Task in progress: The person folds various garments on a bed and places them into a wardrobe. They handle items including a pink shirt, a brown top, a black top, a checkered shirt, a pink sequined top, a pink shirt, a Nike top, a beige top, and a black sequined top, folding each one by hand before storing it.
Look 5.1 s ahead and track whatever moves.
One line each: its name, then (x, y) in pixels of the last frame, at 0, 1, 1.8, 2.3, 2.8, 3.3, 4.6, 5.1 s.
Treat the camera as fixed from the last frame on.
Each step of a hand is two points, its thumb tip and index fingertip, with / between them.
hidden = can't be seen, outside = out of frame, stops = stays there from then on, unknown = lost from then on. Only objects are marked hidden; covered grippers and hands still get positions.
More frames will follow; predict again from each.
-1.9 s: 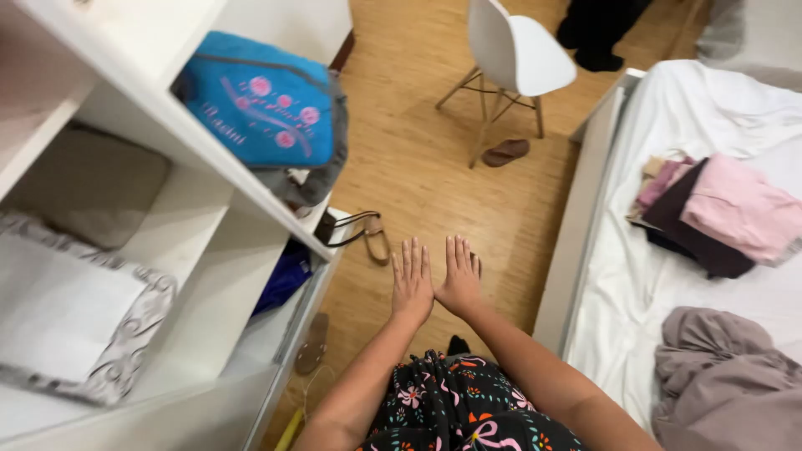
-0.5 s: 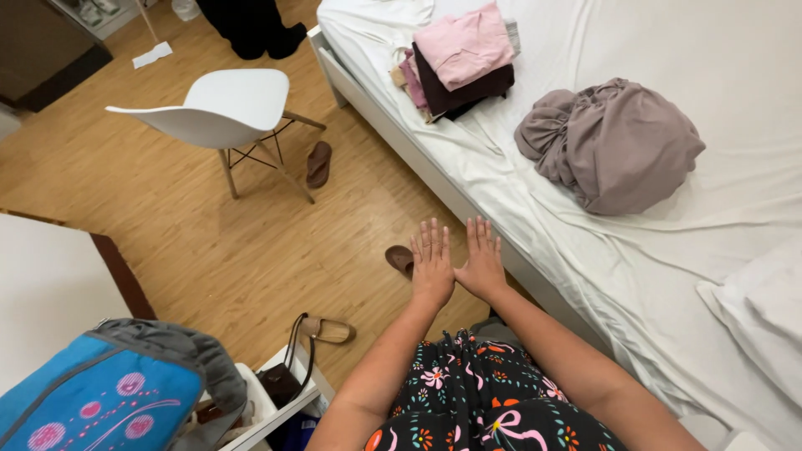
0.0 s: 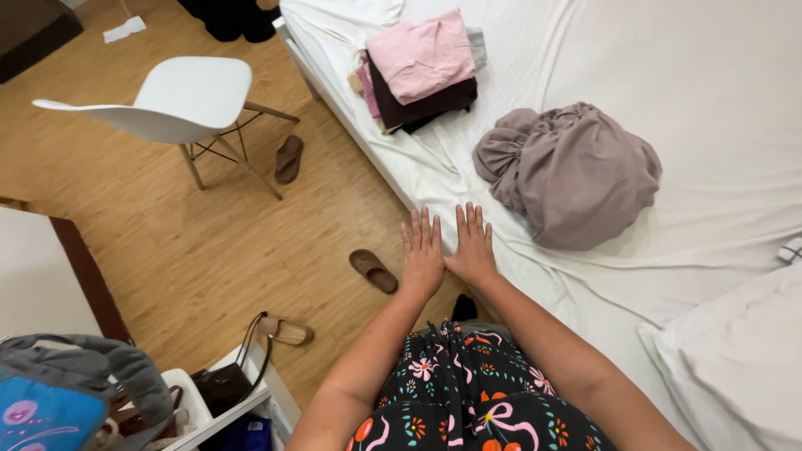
pink button-up shirt: (421, 55) (421, 55) (443, 83) (450, 61) (436, 144) (378, 205) (233, 416) outside
left hand: (435, 249)/(433, 214) (426, 151)/(403, 124) (425, 111)/(412, 113) (441, 101)/(448, 95) (398, 118)/(421, 131) (358, 205)/(358, 192) (232, 430)/(224, 428) outside
right hand: (437, 254)/(461, 206) (440, 155)/(449, 124) (454, 117)/(453, 120) (476, 72)/(472, 69) (458, 138)/(453, 129) (395, 189)/(390, 184) (225, 390)/(222, 392) outside

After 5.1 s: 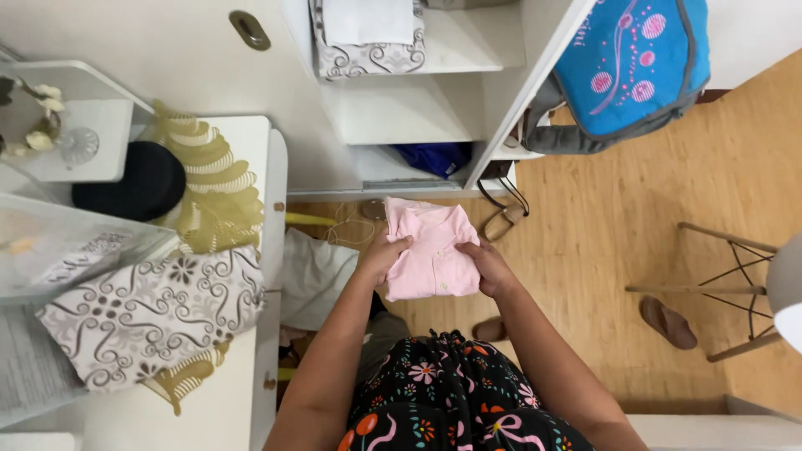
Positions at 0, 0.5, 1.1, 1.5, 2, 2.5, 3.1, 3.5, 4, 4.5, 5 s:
pink button-up shirt: (431, 249) (391, 204) (384, 116) outside (324, 9) (338, 17) stops
left hand: (412, 239)/(406, 226) (373, 192)/(363, 166) (347, 121)/(335, 83) outside (335, 59)/outside (372, 132)/(399, 85) (478, 240)/(508, 225) (533, 358)/(583, 337) (582, 441)/outside outside outside
right hand: (458, 245)/(451, 236) (419, 204)/(418, 194) (407, 134)/(423, 113) outside (340, 55)/(353, 5) (385, 129)/(410, 88) (478, 250)/(527, 236) (543, 346)/(602, 355) (576, 444)/outside outside outside

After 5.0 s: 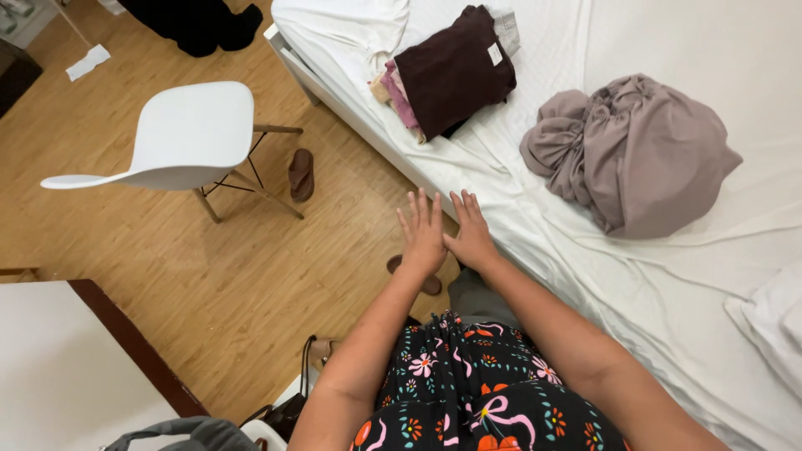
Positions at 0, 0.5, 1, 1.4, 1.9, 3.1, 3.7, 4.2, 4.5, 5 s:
dark brown top: (454, 73) (454, 73) (460, 87) (465, 85) (483, 63) (404, 158) (342, 275) (325, 324) (324, 401) outside
left hand: (444, 241)/(435, 194) (453, 153)/(428, 129) (443, 116)/(427, 121) (443, 98)/(421, 105) (489, 63)/(477, 69) (357, 211)/(372, 204) (259, 386)/(300, 328) (322, 401)/(316, 377) outside outside
right hand: (441, 235)/(455, 191) (479, 169)/(482, 134) (472, 145)/(468, 123) (468, 145)/(461, 130) (512, 62)/(473, 78) (404, 144)/(391, 130) (326, 231)/(312, 242) (287, 300)/(284, 312) (278, 387)/(279, 394) outside

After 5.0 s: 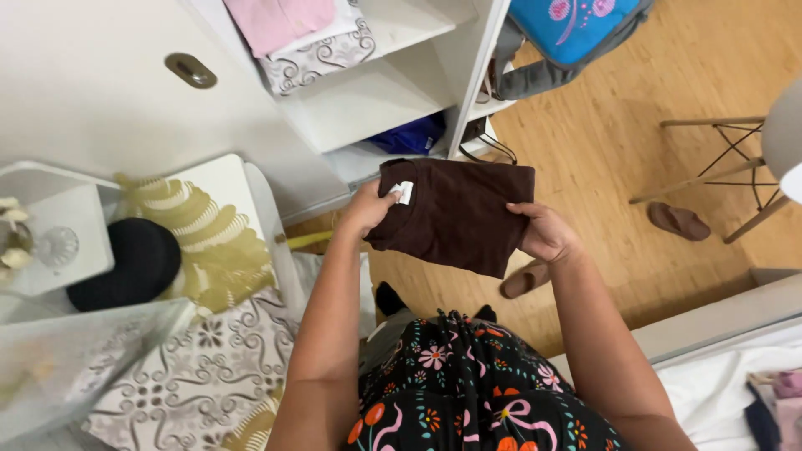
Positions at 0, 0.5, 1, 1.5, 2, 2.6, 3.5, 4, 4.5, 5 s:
dark brown top: (451, 215) (402, 186) (385, 136) (337, 80) outside outside (243, 33) stops
left hand: (400, 193)/(399, 181) (360, 149)/(352, 145) (331, 96)/(328, 88) (288, 52)/(270, 30) outside (275, 43)/outside (311, 130)/(309, 93) (373, 183)/(385, 150) (500, 237)/(526, 210) (627, 352)/(667, 341)
right hand: (509, 206)/(493, 198) (449, 194)/(436, 181) (431, 166)/(419, 147) (378, 128)/(366, 114) (288, 38)/(280, 28) (311, 56)/(306, 57) (322, 132)/(314, 90) (370, 185)/(401, 141) (499, 247)/(553, 219) (610, 355)/(685, 365)

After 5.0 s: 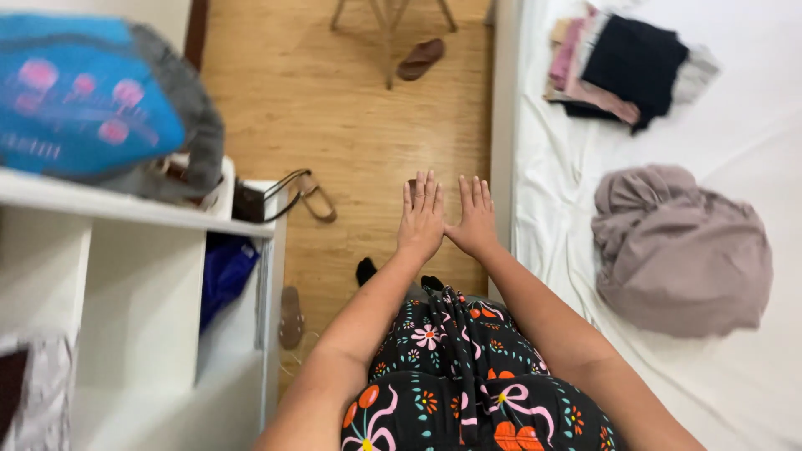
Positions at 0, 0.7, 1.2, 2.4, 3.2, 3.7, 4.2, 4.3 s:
black top: (633, 65) (633, 65) (633, 65) (633, 65) (633, 65) (695, 96) (717, 89) (705, 91)
left hand: (437, 213)/(437, 182) (503, 197)/(525, 165) (530, 199)/(557, 171) (608, 184)/(635, 156) (646, 101)/(652, 70) (688, 83)/(664, 71) (729, 68)/(723, 58) (743, 67)/(734, 58)
right hand: (438, 224)/(463, 175) (500, 200)/(545, 178) (527, 206)/(572, 186) (610, 186)/(641, 173) (656, 103)/(680, 89) (663, 109)/(687, 98) (727, 92)/(732, 100) (739, 94)/(735, 99)

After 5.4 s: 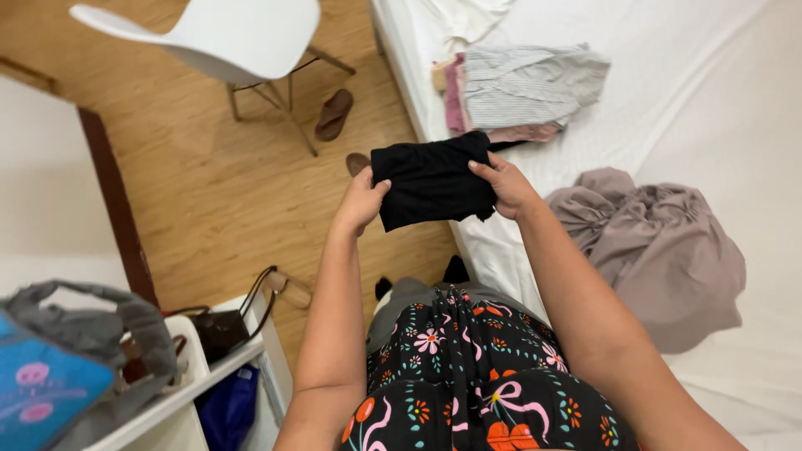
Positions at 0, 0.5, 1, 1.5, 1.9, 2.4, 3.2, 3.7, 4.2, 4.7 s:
black top: (434, 182) (323, 239) (262, 294) (236, 373) (216, 439) outside outside outside outside outside
left hand: (389, 182)/(392, 167) (296, 244)/(299, 233) (243, 304)/(243, 289) (235, 398)/(228, 389) outside/(222, 448) outside outside outside outside outside
right hand: (472, 164)/(464, 154) (360, 211)/(355, 204) (296, 249)/(292, 245) (253, 311)/(249, 313) (222, 377)/(218, 378) outside outside outside outside outside

